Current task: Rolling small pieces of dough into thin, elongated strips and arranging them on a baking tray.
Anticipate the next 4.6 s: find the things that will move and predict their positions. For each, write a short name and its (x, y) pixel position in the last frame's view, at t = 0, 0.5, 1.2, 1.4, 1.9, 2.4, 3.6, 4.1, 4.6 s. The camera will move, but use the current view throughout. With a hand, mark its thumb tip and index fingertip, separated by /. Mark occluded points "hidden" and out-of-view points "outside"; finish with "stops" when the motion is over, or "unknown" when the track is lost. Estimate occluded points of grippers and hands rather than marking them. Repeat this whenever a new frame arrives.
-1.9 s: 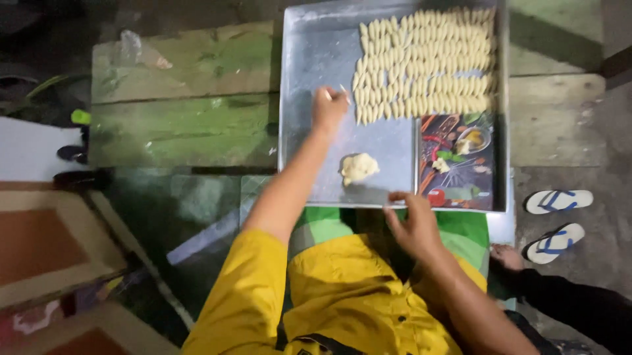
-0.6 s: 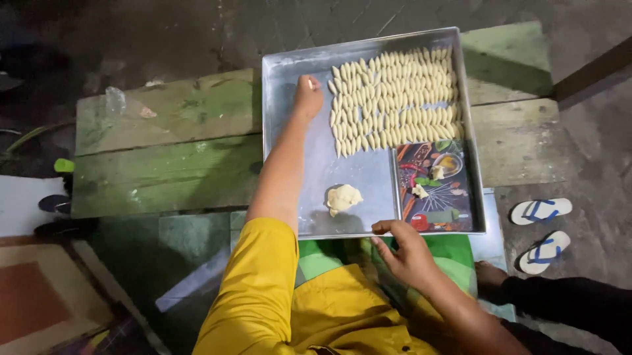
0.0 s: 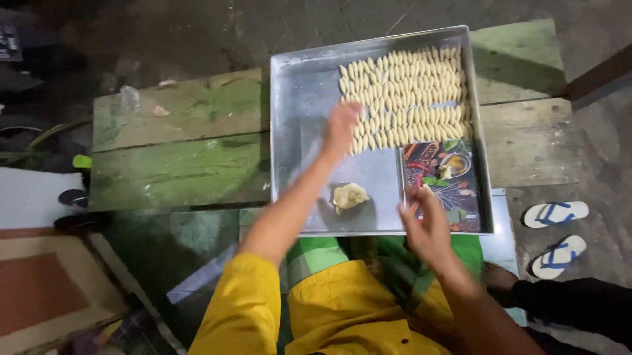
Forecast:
small dough piece: hidden hidden hidden (352, 234) (365, 224) (358, 221) (332, 85) stops
small pale dough piece: (424, 194) (424, 194) (424, 194) (424, 194) (424, 194) (424, 194) (415, 199) (385, 213) (401, 215)
left hand: (349, 109)/(354, 113) (354, 253)/(369, 206) (329, 227)/(356, 188) (305, 213)/(360, 184) (360, 219)/(365, 213) (356, 217)/(358, 210) (317, 79)/(319, 82) (377, 207)/(380, 197) (359, 252)/(360, 246)
right hand: (400, 206)/(402, 195) (365, 236)/(382, 193) (345, 226)/(385, 176) (415, 212)/(400, 168) (365, 227)/(368, 219) (362, 224)/(363, 217) (408, 208)/(412, 195) (387, 226)/(391, 217) (397, 237)/(395, 237)

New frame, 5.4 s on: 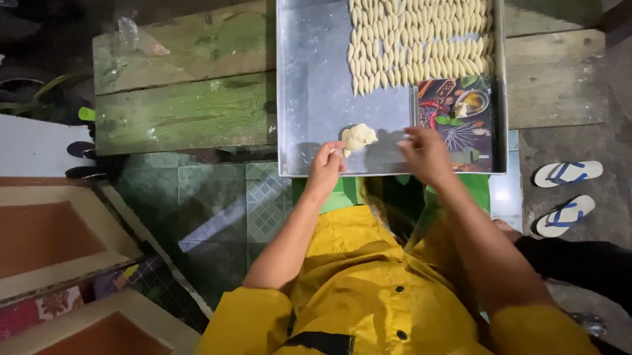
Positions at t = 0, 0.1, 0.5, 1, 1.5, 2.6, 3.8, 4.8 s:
small pale dough piece: (381, 146) (377, 145) (389, 146) (406, 147) (423, 148) (426, 142) hidden hidden
left hand: (338, 152)/(344, 147) (345, 147)/(348, 139) (360, 143)/(362, 131) (367, 139)/(364, 138) (337, 135)/(341, 128) (361, 137)/(356, 140) (317, 142)/(326, 143) (308, 139)/(319, 145)
right hand: (403, 146)/(405, 134) (376, 151)/(379, 134) (376, 139)/(377, 134) (417, 143)/(418, 144) (414, 145)/(416, 142) (426, 139)/(420, 142) (449, 131)/(437, 130) (459, 129)/(446, 139)

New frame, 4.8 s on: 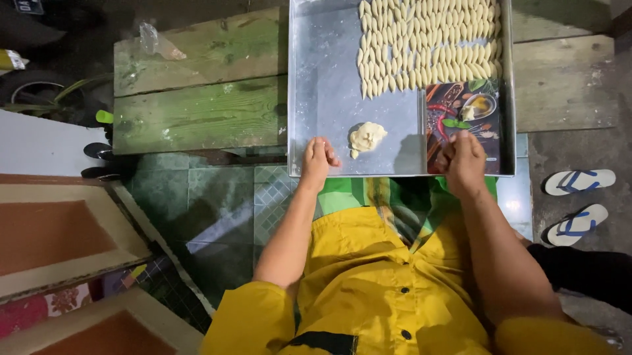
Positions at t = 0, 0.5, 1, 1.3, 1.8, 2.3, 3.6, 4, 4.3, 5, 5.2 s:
small pale dough piece: hidden hidden hidden hidden hidden (361, 155) (355, 40) stops
small dough bit: hidden hidden (364, 131) (379, 141) (374, 135) (363, 115) hidden hidden hidden hidden hidden
left hand: (317, 140)/(327, 146) (320, 141)/(330, 141) (351, 114)/(366, 117) (369, 136)/(389, 123) (352, 158)/(385, 142) (316, 121)/(363, 112) (347, 28)/(345, 37) (392, 139)/(397, 110) (362, 152)/(377, 118) (352, 132)/(369, 103) (338, 129)/(372, 102)
right hand: (466, 130)/(454, 140) (456, 132)/(444, 132) (366, 161)/(369, 154) (374, 137)/(409, 97) (345, 142)/(412, 106) (398, 136)/(394, 117) (402, 179)/(404, 167) (402, 106)/(402, 81) (392, 147)/(400, 101) (393, 122)/(418, 79) (382, 132)/(412, 81)

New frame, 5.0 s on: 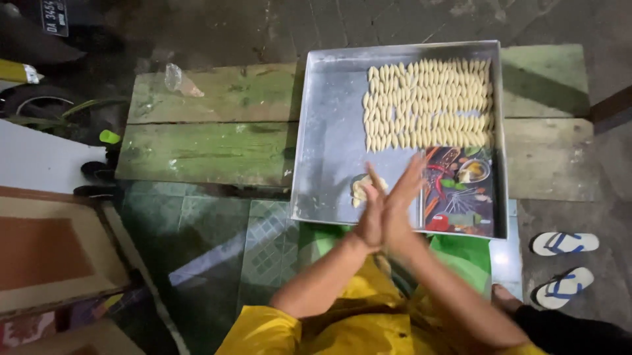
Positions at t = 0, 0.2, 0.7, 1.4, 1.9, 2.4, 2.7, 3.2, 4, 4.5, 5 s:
small dough bit: hidden hidden (388, 196) (355, 77) (366, 84) stops
small dough chunk: (464, 176) (464, 176) (464, 176) (464, 176) (460, 172) (453, 183) (449, 190) (441, 203) hidden hidden hidden
left hand: (367, 186)/(383, 162) (353, 182)/(384, 160) (364, 171)/(401, 161) (356, 84)/(351, 83) (353, 83)/(357, 84) (401, 188)/(397, 189) (386, 223)/(385, 220) (331, 197)/(340, 205) (327, 192)/(336, 197) stops
right hand: (406, 182)/(428, 147) (397, 191)/(424, 148) (388, 206)/(398, 195) (418, 220)/(424, 207) (454, 175)/(467, 163) (402, 201)/(405, 192) (389, 233)/(390, 222) (451, 194)/(437, 201) (454, 197)/(441, 202) (452, 196)/(440, 200) (462, 195)/(446, 204)

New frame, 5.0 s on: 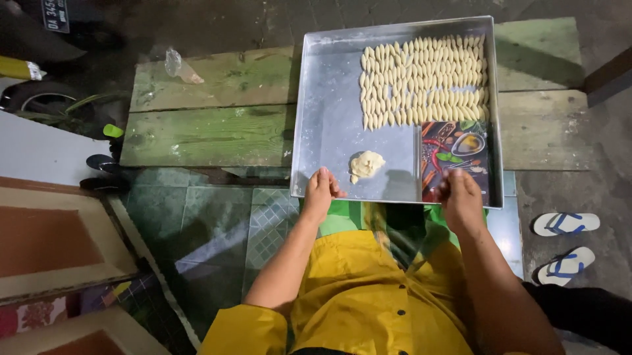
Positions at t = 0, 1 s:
right hand: (462, 168)/(446, 177) (450, 169)/(441, 169)

